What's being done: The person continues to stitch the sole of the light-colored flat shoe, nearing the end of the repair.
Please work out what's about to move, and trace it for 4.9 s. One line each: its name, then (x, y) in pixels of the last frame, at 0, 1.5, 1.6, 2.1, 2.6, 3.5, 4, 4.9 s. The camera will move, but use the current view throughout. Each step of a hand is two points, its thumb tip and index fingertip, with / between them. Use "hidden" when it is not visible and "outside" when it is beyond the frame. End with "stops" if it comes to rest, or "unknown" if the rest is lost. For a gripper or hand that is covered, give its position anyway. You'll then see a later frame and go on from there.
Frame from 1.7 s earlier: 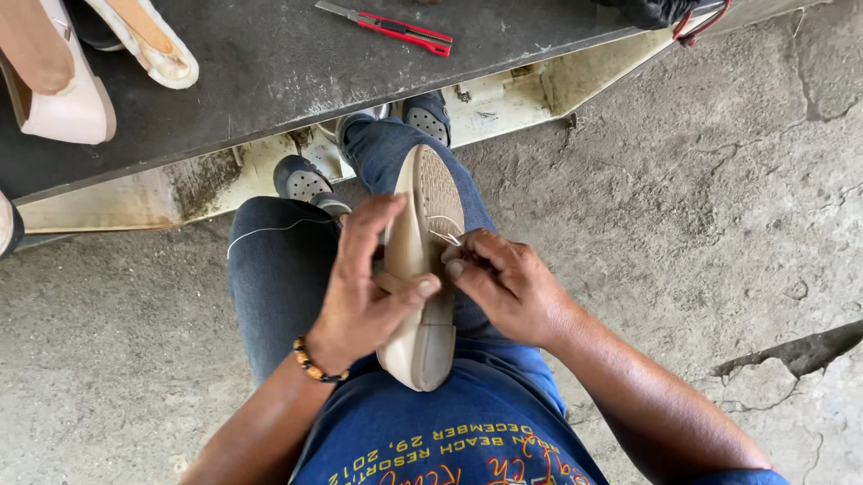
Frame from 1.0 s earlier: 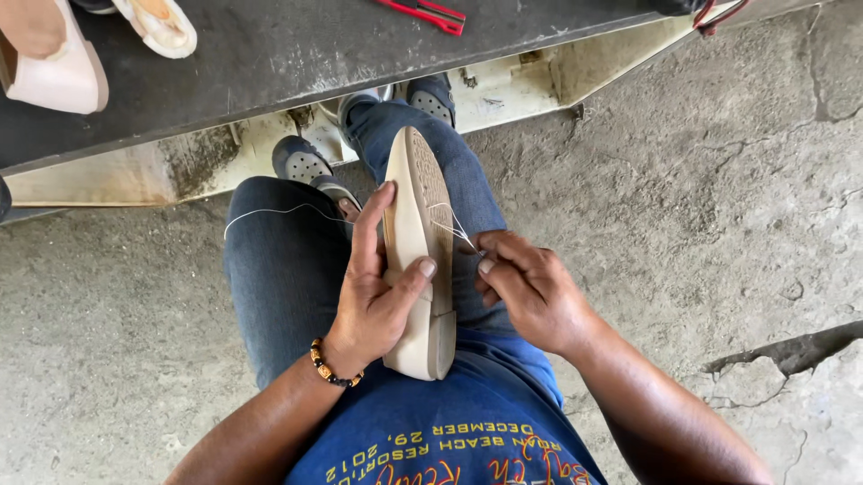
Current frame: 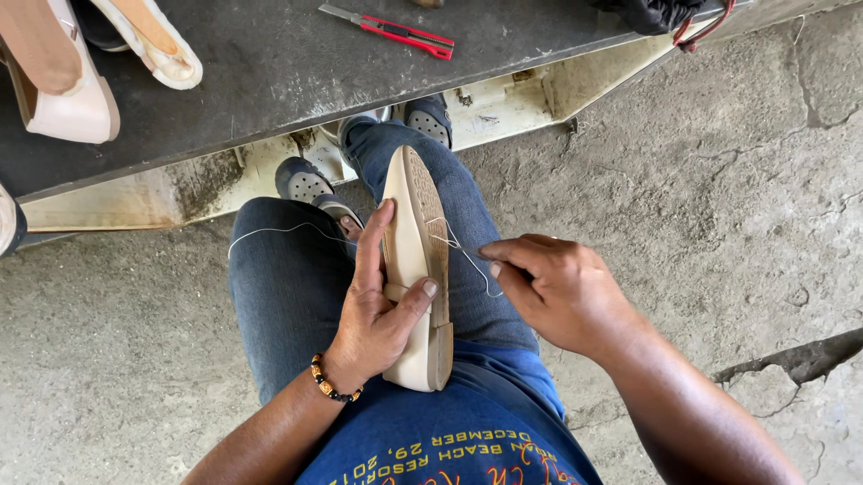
cream flat shoe with strap: (417, 269) (437, 267) (435, 267) (434, 268) (434, 269) (427, 269) stops
wooden-handled stitching awl: (494, 260) (492, 242) (496, 240) (492, 247) (495, 253) (595, 256) (492, 257) (500, 252)
white stitching thread: (456, 245) (467, 230) (467, 229) (463, 236) (463, 242) (467, 248) (460, 238) (464, 246)
left hand: (426, 281)/(384, 207) (439, 277)/(402, 204) (437, 284)/(399, 211) (436, 286)/(401, 215) stops
right hand: (496, 261)/(481, 255) (486, 246)/(475, 237) (490, 244)/(481, 232) (484, 246)/(470, 238) (497, 253)/(485, 245) (606, 242)/(586, 229) (489, 263)/(478, 247) (504, 255)/(491, 244)

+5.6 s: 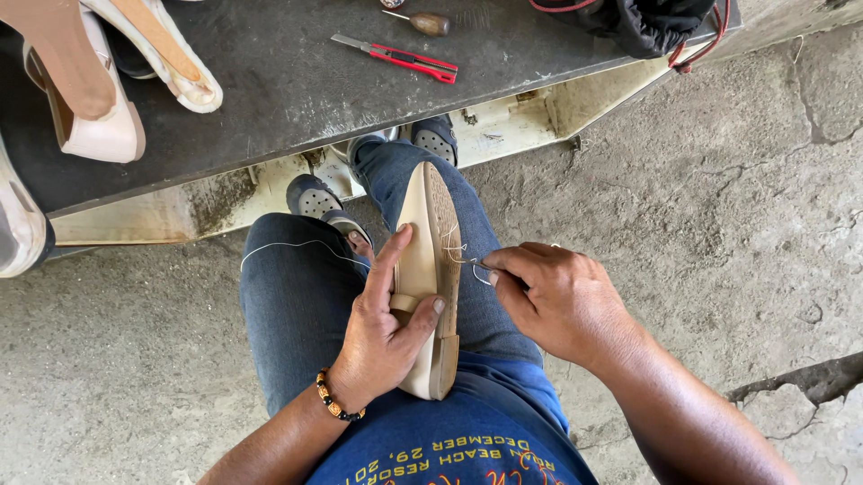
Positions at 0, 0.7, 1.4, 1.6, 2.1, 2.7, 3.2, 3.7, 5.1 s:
cream flat shoe with strap: (427, 280) (426, 281) (422, 281) (409, 277) (401, 324) (419, 294) (422, 298) (432, 294) (433, 290)
wooden-handled stitching awl: (495, 268) (496, 271) (495, 252) (512, 259) (493, 275) (494, 293) (488, 279) (469, 250) (502, 262)
white stitching thread: (465, 259) (458, 251) (459, 257) (459, 270) (334, 264) (436, 214) (450, 226) (463, 225) (464, 226)
left hand: (435, 301)/(406, 233) (440, 304)/(416, 235) (446, 321)/(455, 255) (422, 328)/(438, 265) (421, 384)/(447, 318) (404, 261)/(409, 257) (420, 290)/(420, 271) (439, 290)/(436, 274) (447, 286)/(416, 307)
right hand: (498, 274)/(488, 264) (467, 273)/(461, 272) (496, 260)/(482, 262) (511, 265)/(491, 268) (488, 290)/(468, 272) (494, 308)/(474, 280) (478, 280)/(463, 260) (462, 253)/(461, 244) (504, 263)/(498, 259)

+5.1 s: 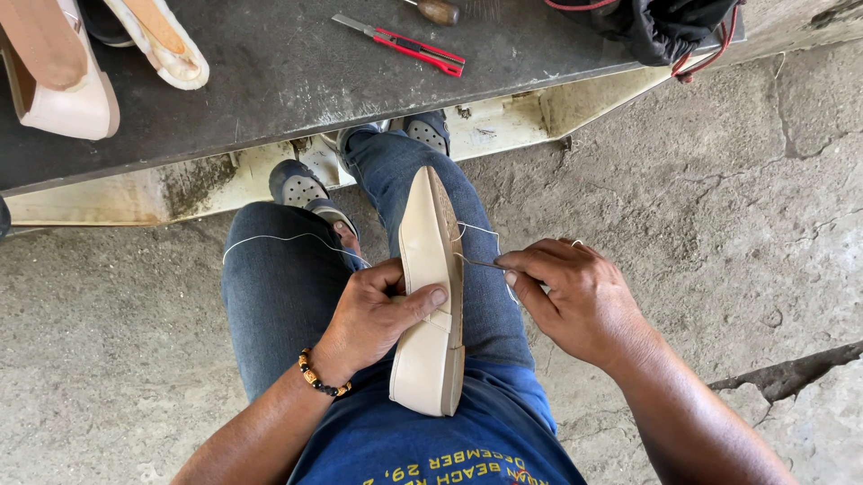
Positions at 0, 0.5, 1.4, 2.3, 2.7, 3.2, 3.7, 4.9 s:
wooden-handled stitching awl: (504, 268) (496, 256) (492, 244) (501, 259) (500, 268) (496, 270) (573, 294) (496, 256)
white stitching thread: (467, 229) (472, 238) (471, 233) (468, 244) (464, 251) (466, 257) (485, 252) (407, 269)
left hand: (446, 289)/(412, 310) (446, 292)/(414, 312) (443, 290)/(417, 309) (440, 289)/(421, 306) (441, 289)/(419, 307) (443, 288)/(419, 308) (440, 287)/(417, 304) (387, 270)/(376, 294)
right hand: (506, 269)/(500, 264) (496, 263)/(484, 263) (492, 252)/(483, 253) (502, 261)/(492, 256) (497, 270)/(487, 264) (499, 273)/(489, 270) (583, 288)/(544, 277) (452, 279)/(493, 273)

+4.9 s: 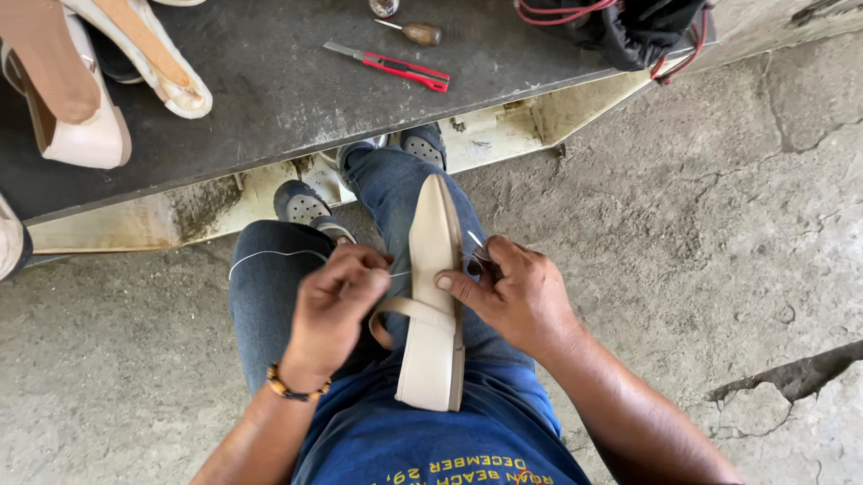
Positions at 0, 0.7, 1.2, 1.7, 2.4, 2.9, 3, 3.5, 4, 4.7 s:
cream flat shoe with strap: (434, 294) (435, 288) (426, 310) (420, 315) (417, 314) (431, 321) (435, 322) (435, 323) (450, 274) (455, 281)
wooden-handled stitching awl: (485, 256) (473, 262) (548, 260) (482, 293) (478, 291) (483, 284) (484, 284) (464, 278) (487, 245) (487, 254)
white stitching thread: (401, 273) (388, 282) (481, 255) (471, 254) (463, 262) (340, 279) (345, 279) (358, 271) (397, 252) (415, 265)
left hand: (382, 276)/(372, 299) (351, 298)/(313, 323) (432, 298)/(430, 288) (423, 314)/(426, 290) (418, 316)/(423, 295) (442, 299)/(463, 268) (441, 299)/(468, 259) (442, 303)/(455, 282) (361, 251)/(364, 247) (393, 268)/(398, 272)
right hand: (444, 281)/(484, 273) (446, 280)/(483, 276) (533, 266)/(513, 256) (491, 307)/(467, 279) (502, 304)/(471, 285) (515, 299)/(484, 282) (516, 295)/(481, 280) (485, 286)/(466, 286) (497, 245)/(487, 250) (498, 267)/(494, 265)

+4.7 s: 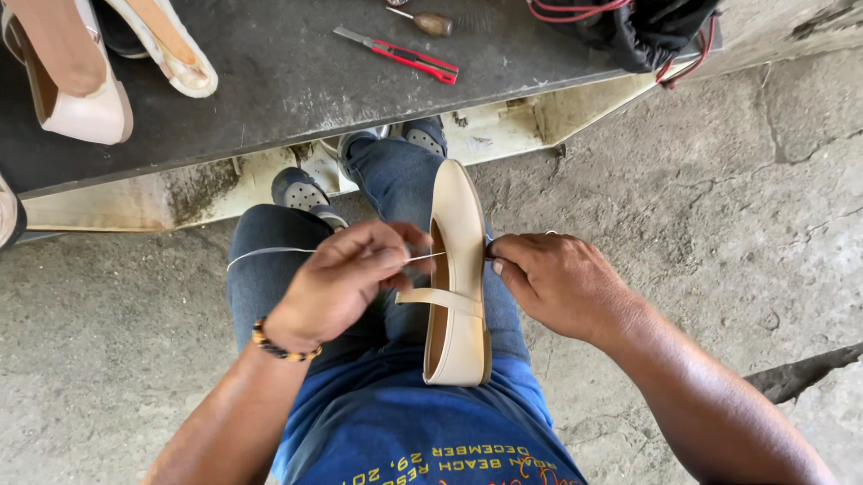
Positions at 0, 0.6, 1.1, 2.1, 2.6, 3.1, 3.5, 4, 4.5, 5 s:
cream flat shoe with strap: (458, 276) (457, 275) (443, 276) (437, 267) (441, 267) (435, 267) stops
wooden-handled stitching awl: (492, 251) (490, 252) (505, 261) (479, 259) (493, 255) (498, 268) (541, 294) (499, 274) stops
white stitching thread: (422, 257) (307, 274) (351, 267) (392, 242) (474, 246) (470, 256) (462, 243) stops
left hand: (400, 260)/(404, 264) (421, 277)/(432, 277) (438, 273)/(450, 263) (311, 230)/(299, 210) (439, 291)/(421, 271) (424, 288)/(404, 281) (428, 287)/(424, 270) (424, 289)/(423, 268) (427, 288)/(428, 271) (424, 288)/(428, 275)
right hand: (503, 263)/(498, 261) (490, 264)/(491, 265) (468, 260)/(523, 273) (452, 282)/(470, 274) (493, 256)/(485, 248) (500, 273)/(494, 267) (534, 285)/(515, 285) (501, 279)/(489, 267) (505, 280)/(492, 272) (500, 277)/(488, 262)

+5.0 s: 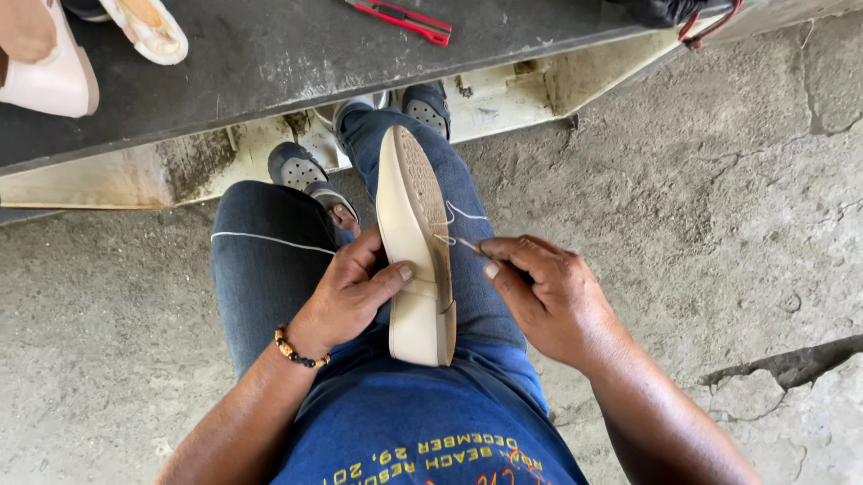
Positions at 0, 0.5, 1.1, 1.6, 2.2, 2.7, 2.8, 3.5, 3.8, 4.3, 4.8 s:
cream flat shoe with strap: (418, 247) (416, 247) (416, 249) (416, 248) (425, 246) (428, 248) (429, 245) (418, 245) (425, 243) (399, 268) (410, 280)
wooden-handled stitching awl: (488, 257) (484, 260) (475, 237) (479, 241) (632, 277) (506, 234) (519, 254) (455, 241) (484, 231) (502, 243) (475, 282)
white stitching thread: (450, 224) (448, 227) (447, 227) (451, 234) (495, 210) (462, 230) (471, 231) (373, 234) (380, 233) (451, 229) (467, 236)
left hand: (411, 269)/(415, 256) (410, 268)/(411, 256) (411, 270)/(416, 256) (414, 269)/(418, 255) (422, 265)/(428, 251) (352, 259)/(347, 278) (322, 260)/(314, 291) (357, 233)/(325, 252) (368, 246)/(345, 230) (395, 268)/(395, 253) (410, 286)/(410, 264)
right hand: (488, 258)/(476, 243) (482, 264)/(473, 252) (482, 238)/(469, 237) (483, 245)/(473, 239) (625, 275)/(623, 192) (485, 232)/(485, 261) (507, 237)/(510, 276) (415, 252)/(459, 250) (433, 257)/(471, 220) (508, 243)/(494, 226) (479, 289)/(453, 257)

